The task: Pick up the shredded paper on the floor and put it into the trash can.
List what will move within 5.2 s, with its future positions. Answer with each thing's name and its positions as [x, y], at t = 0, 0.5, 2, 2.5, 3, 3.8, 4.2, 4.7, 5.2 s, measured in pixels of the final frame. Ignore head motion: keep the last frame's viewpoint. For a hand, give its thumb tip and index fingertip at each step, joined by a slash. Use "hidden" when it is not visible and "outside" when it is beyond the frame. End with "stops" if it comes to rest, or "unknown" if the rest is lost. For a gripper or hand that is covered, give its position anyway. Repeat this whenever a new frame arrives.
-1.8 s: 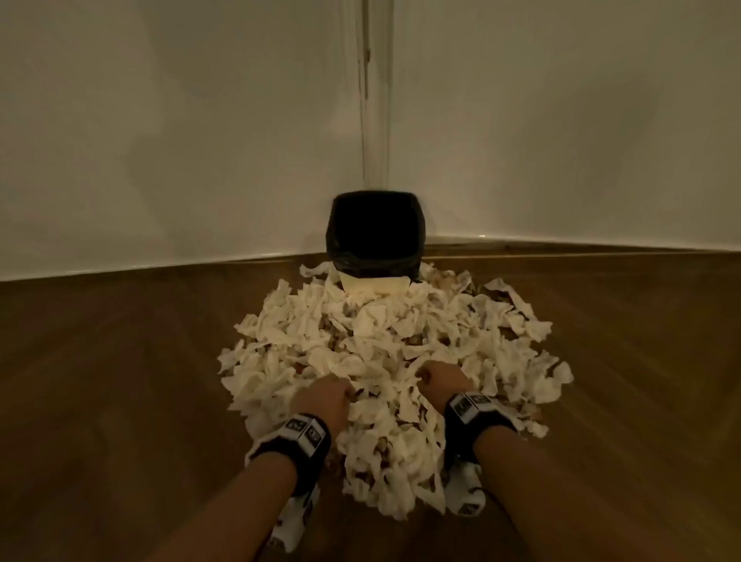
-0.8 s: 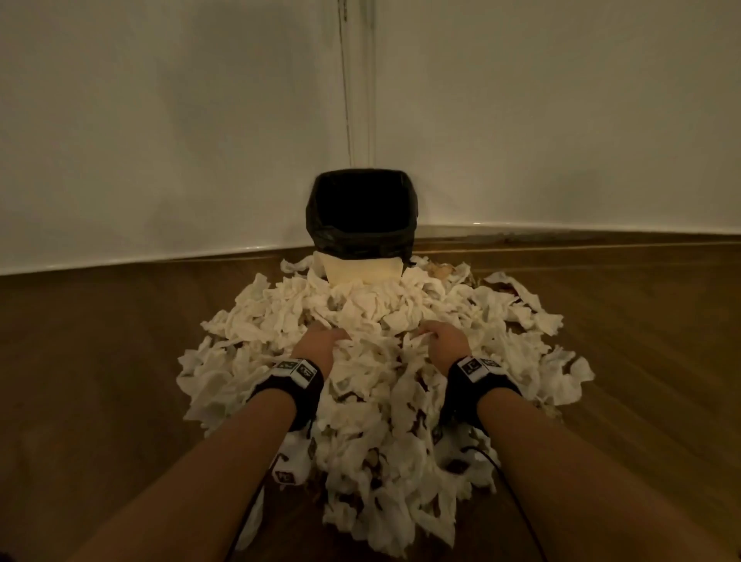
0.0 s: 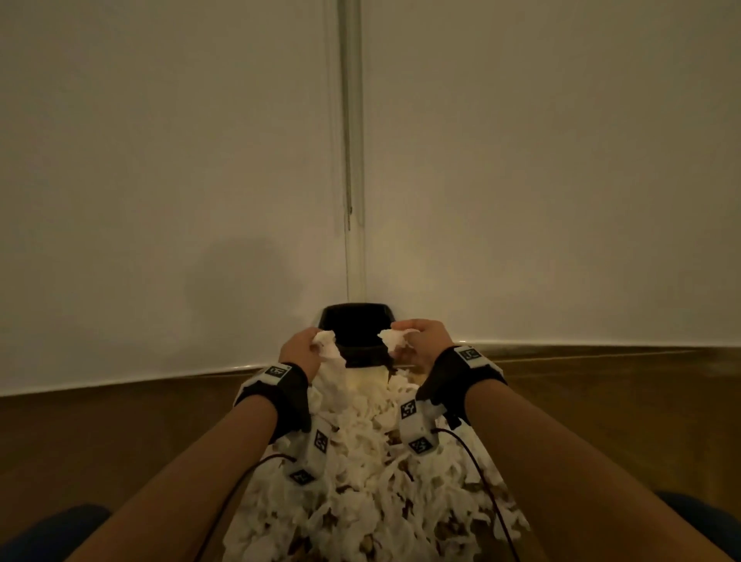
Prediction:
white paper scrap: [328, 349] [343, 315] [322, 310] [347, 313] hidden hidden hidden hidden hidden
white paper scrap: [394, 340] [400, 305] hidden [379, 311] hidden hidden hidden hidden hidden
small white paper scrap: hidden hidden hidden hidden hidden hidden [368, 435] [356, 424] [335, 337]
long crumpled white paper scrap: hidden hidden hidden hidden hidden hidden [411, 426] [400, 385] [392, 313]
left hand: [317, 342]/[327, 338] [348, 327]/[337, 304] [324, 309]/[324, 312] [346, 307]/[331, 299] [351, 354]/[361, 353] [357, 477]/[367, 462] [361, 451]/[369, 437] [347, 421]/[363, 424] [332, 338]/[345, 333]
right hand: [402, 342]/[389, 332] [399, 318]/[389, 301] [393, 299]/[386, 305] [375, 315]/[385, 315] [402, 360]/[403, 368] [410, 466]/[413, 455] [415, 426]/[415, 417] [407, 391]/[405, 387] [399, 323]/[396, 314]

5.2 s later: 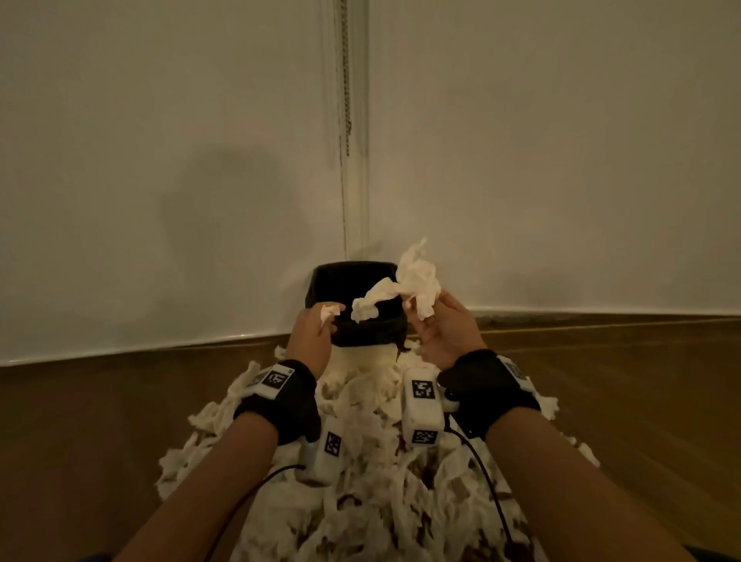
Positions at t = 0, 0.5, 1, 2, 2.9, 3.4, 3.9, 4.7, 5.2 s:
small white paper scrap: [329, 313] [349, 277] hidden hidden hidden hidden hidden hidden hidden
long crumpled white paper scrap: [410, 282] [380, 273] hidden hidden hidden hidden hidden hidden hidden
ragged white paper scrap: hidden hidden hidden hidden [407, 455] [401, 422] [388, 330] [353, 278] hidden
small white paper scrap: hidden hidden hidden hidden hidden [479, 418] [461, 322] [386, 290] hidden
left hand: [324, 314]/[342, 306] [345, 275]/[343, 263] [346, 308]/[359, 307] [408, 473]/[402, 475] [396, 429]/[407, 425] [395, 420]/[402, 405] [382, 324]/[378, 312] [338, 274]/[331, 266] [343, 293]/[348, 290]
right hand: [421, 295]/[416, 283] [398, 281]/[391, 271] [420, 315]/[415, 308] [468, 443]/[463, 443] [458, 464]/[451, 456] [473, 423]/[472, 415] [474, 317]/[473, 314] [402, 283]/[401, 282] [428, 315]/[425, 314]

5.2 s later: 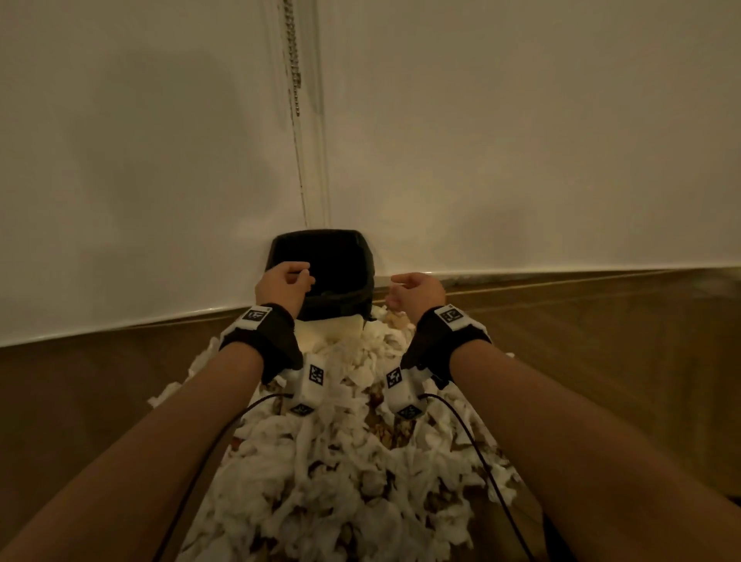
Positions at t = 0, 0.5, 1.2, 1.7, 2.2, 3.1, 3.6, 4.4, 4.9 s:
crumpled white paper scrap: hidden hidden hidden [398, 441] [379, 428] [364, 416] [362, 350] [317, 298] [309, 242]
small white paper scrap: hidden hidden hidden hidden hidden [426, 437] [436, 372] [370, 297] [349, 265]
left hand: [303, 269]/[309, 266] [373, 397]/[392, 402] [385, 514]/[390, 502] [378, 428]/[396, 427] [381, 437]/[367, 416] [357, 420]/[356, 400] [364, 364]/[356, 344] [309, 279]/[309, 267] [310, 249]/[304, 239]
right hand: [393, 288]/[390, 286] [462, 375]/[459, 388] [463, 440]/[462, 452] [431, 485]/[423, 458] [453, 440]/[442, 437] [440, 441]/[429, 428] [435, 387]/[435, 365] [371, 289]/[356, 295] [356, 262]/[351, 259]

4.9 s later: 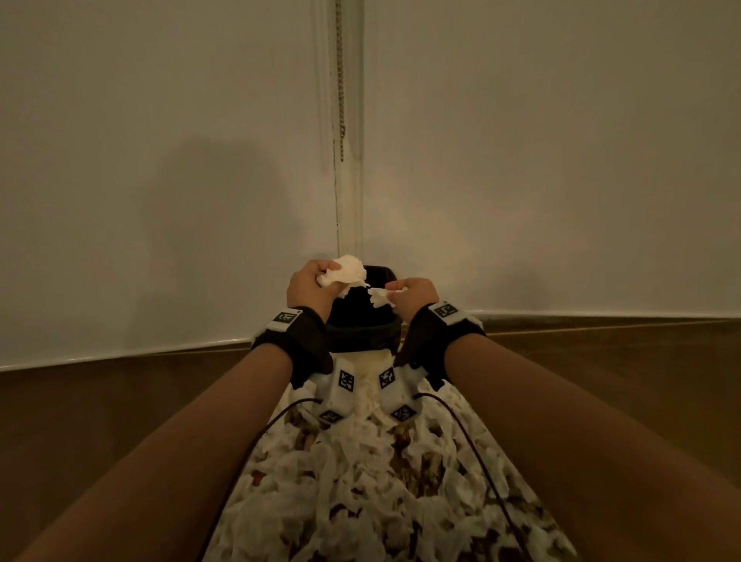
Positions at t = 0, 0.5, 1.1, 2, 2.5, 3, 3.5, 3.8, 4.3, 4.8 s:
crumpled white paper scrap: hidden hidden hidden [426, 461] [421, 439] [413, 439] [404, 428] [406, 414] [386, 361] [348, 277]
large white paper scrap: hidden hidden hidden hidden [454, 494] [444, 490] [477, 464] [491, 431] [479, 364] [408, 268]
left hand: [345, 279]/[340, 269] [340, 287]/[329, 274] [408, 435]/[414, 434] [427, 452]/[421, 445] [405, 427]/[422, 434] [402, 430]/[406, 429] [398, 421]/[396, 411] [399, 406]/[403, 398] [379, 362]/[375, 359] [334, 278]/[330, 270]
right hand: [388, 293]/[383, 290] [382, 297]/[389, 287] [462, 398]/[457, 408] [470, 496]/[468, 493] [431, 542]/[445, 503] [466, 497]/[458, 498] [484, 472]/[485, 477] [487, 440]/[483, 440] [473, 379]/[470, 374] [409, 275]/[413, 278]

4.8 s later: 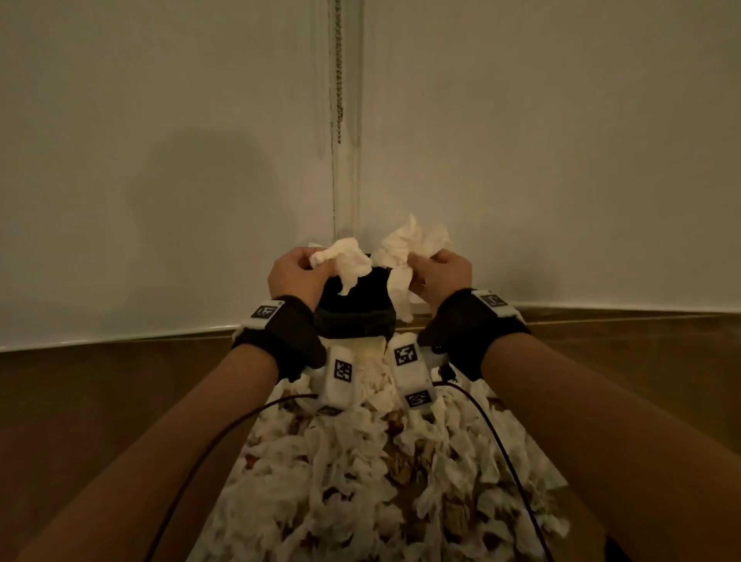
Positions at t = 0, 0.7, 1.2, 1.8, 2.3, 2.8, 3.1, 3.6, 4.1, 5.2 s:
white paper scrap: hidden hidden hidden hidden hidden hidden [426, 486] [420, 468] [393, 394] hidden
brownish crumpled paper scrap: hidden hidden hidden hidden hidden hidden hidden [454, 501] [445, 416] hidden
left hand: [330, 261]/[327, 254] [327, 277]/[326, 263] [376, 357]/[387, 358] [443, 537]/[443, 511] outside/[431, 552] [421, 506]/[426, 490] [418, 486]/[415, 477] [424, 483]/[413, 460] [388, 397]/[396, 398] [333, 285]/[339, 284]
right hand: [406, 260]/[410, 262] [381, 289]/[384, 279] [456, 356]/[445, 349] [498, 480]/[491, 479] [489, 495]/[489, 503] [479, 503]/[473, 500] [455, 516]/[446, 498] [457, 507]/[454, 498] [450, 417]/[445, 402] [428, 322]/[411, 332]

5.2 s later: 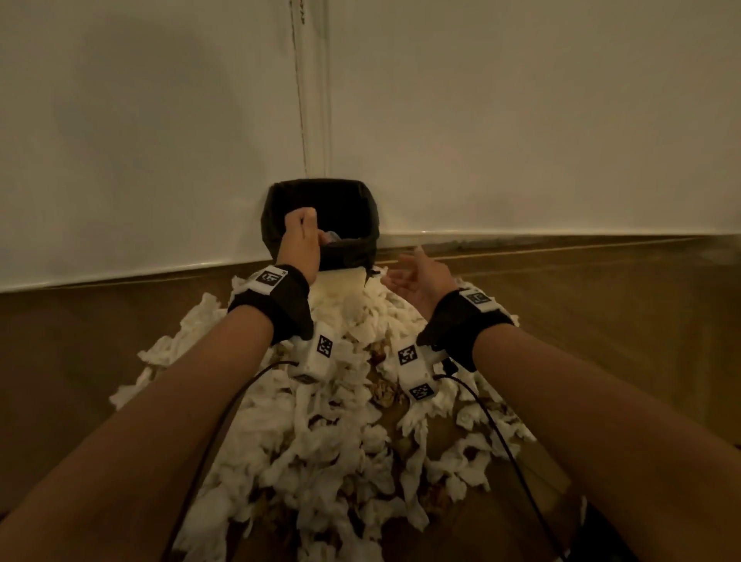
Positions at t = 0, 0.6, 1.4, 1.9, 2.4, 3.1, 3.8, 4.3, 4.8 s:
white paper strip: hidden hidden [426, 464] [432, 484] [437, 451] [430, 421] [347, 272] [310, 198] hidden
small wad of paper scraps: hidden hidden [467, 446] [470, 466] [476, 466] [475, 433] [437, 311] [362, 215] hidden
left hand: [306, 210]/[313, 211] [413, 431]/[423, 431] [414, 446]/[421, 438] [438, 493]/[438, 450] [430, 497]/[429, 467] [424, 408]/[434, 428] [337, 285]/[347, 263] [303, 214]/[309, 203] [316, 201]/[307, 185]
right hand: [412, 250]/[393, 262] [451, 440]/[451, 441] [444, 478]/[447, 466] [464, 450]/[470, 457] [479, 452]/[473, 444] [472, 417]/[465, 410] [433, 294]/[439, 300] [361, 213]/[358, 215] [380, 218]/[379, 203]

